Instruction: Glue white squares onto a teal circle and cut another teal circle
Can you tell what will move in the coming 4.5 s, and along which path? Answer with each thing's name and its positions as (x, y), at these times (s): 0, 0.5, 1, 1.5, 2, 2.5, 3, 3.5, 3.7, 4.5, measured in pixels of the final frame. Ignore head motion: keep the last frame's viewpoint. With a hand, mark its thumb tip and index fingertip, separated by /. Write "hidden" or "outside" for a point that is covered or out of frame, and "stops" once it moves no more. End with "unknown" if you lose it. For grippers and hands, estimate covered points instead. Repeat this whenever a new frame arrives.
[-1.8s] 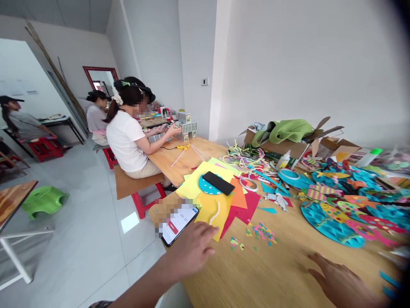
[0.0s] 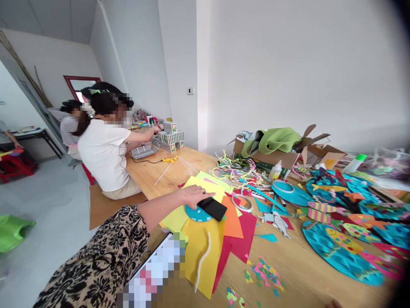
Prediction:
flat black rectangular slab: (211, 206) (181, 178) (166, 190) (164, 194) stops
white pipe cleaner: (203, 258) (203, 258) (203, 258) (203, 258) (203, 258) (203, 258) (203, 258) (203, 258) (201, 263) (291, 241)
thin white tape ring: (242, 202) (242, 202) (242, 202) (242, 202) (244, 202) (263, 193) (259, 196) stops
left hand: (195, 207)/(214, 195) (177, 191)/(175, 169) (162, 201)/(158, 184) (203, 195)/(204, 187) (247, 209)/(247, 204) (264, 199)/(263, 194) (243, 198)/(250, 186) (191, 234)/(196, 229) (181, 237)/(185, 232) (201, 306)/(214, 296)

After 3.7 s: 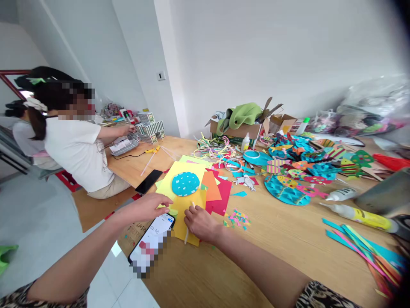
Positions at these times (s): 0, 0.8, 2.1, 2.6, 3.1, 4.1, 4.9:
white pipe cleaner: (189, 224) (256, 191) stops
left hand: (169, 208)/(173, 205) (191, 250)/(201, 242) (213, 227)/(221, 217) (212, 228)/(221, 216) (212, 228)/(222, 217) (209, 224)/(218, 216) (209, 226)/(220, 216)
right hand: (189, 222)/(189, 223) (264, 268)/(250, 256) (223, 252)/(219, 223) (236, 267)/(227, 230) (238, 245)/(231, 217) (265, 208)/(275, 198) (246, 199)/(252, 187)

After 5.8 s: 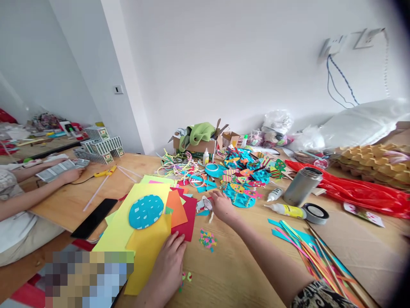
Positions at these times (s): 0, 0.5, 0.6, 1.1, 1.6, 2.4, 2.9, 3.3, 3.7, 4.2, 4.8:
white pipe cleaner: (213, 213) (212, 211) (213, 210) (203, 217) stops
left hand: (176, 261)/(187, 243) (177, 262)/(187, 243) (178, 261)/(187, 243) (178, 260)/(187, 243) (179, 262)/(189, 244) (179, 264)/(189, 244) (182, 252)/(192, 241) (182, 247)/(191, 237) (182, 248)/(191, 237) (173, 233)/(174, 220) (156, 224)/(151, 208)
right hand: (211, 200)/(207, 195) (222, 210)/(215, 208) (220, 211)/(214, 210) (208, 215)/(203, 214) (205, 217)/(201, 217) (220, 211)/(219, 214) (224, 219)/(226, 225) (225, 218)/(227, 225) stops

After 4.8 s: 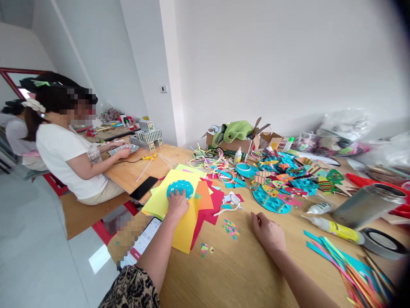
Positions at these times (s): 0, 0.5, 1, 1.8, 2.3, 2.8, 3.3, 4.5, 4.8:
teal circle with white squares and cardboard back: (180, 191) (189, 175) (260, 204) (280, 203) (281, 204) (274, 201) (285, 208) (279, 262) (285, 264)
left hand: (187, 203)/(184, 190) (182, 182)/(182, 175) (248, 199)/(249, 190) (259, 202)/(254, 186) (262, 199)/(262, 193) (259, 197)/(256, 203) (269, 205)/(263, 211) (256, 202)/(257, 199) (267, 237)/(279, 241)
right hand: (253, 215)/(256, 225) (253, 213)/(256, 223) (282, 213)/(275, 216) (314, 222)/(309, 209) (307, 217)/(295, 219) (309, 215)/(311, 213) (302, 218)/(310, 210) (296, 307)/(282, 286) (338, 292)/(323, 269)

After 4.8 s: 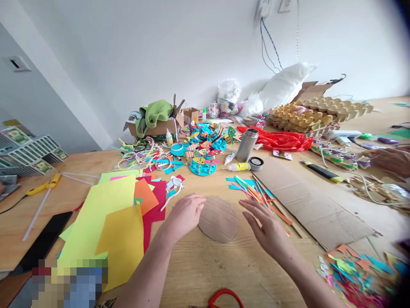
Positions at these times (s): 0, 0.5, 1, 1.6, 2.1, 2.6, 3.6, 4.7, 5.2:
teal circle with white squares and cardboard back: (218, 218) (217, 218) (219, 217) (216, 201) (214, 210) (213, 212) (221, 216) (215, 214) (215, 215)
left hand: (202, 205)/(211, 202) (210, 223)/(219, 217) (212, 217)/(220, 210) (199, 195)/(190, 182) (202, 193)/(203, 192) (203, 193)/(202, 197) (212, 233)/(215, 237) (212, 236)/(213, 238) (214, 239)/(214, 236)
right hand: (246, 213)/(237, 204) (232, 216)/(224, 212) (233, 207)/(233, 199) (241, 221)/(233, 207) (233, 206)/(229, 211) (238, 206)/(234, 220) (235, 206)/(237, 220) (226, 219)/(224, 216) (227, 218)/(225, 219)

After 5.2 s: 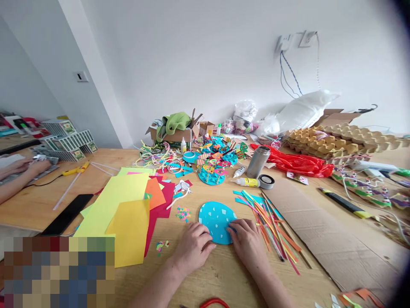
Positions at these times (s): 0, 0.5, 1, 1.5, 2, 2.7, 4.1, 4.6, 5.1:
yellow-labelled glue bottle: (247, 182) (247, 182) (246, 183) (245, 179) (224, 189) (212, 196) (217, 194) (216, 195) (215, 196)
right hand: (229, 228)/(227, 230) (235, 221)/(230, 218) (252, 182)/(244, 183) (243, 182)/(242, 176) (220, 192)/(222, 187) (204, 201)/(210, 196) (210, 196)/(218, 196) stops

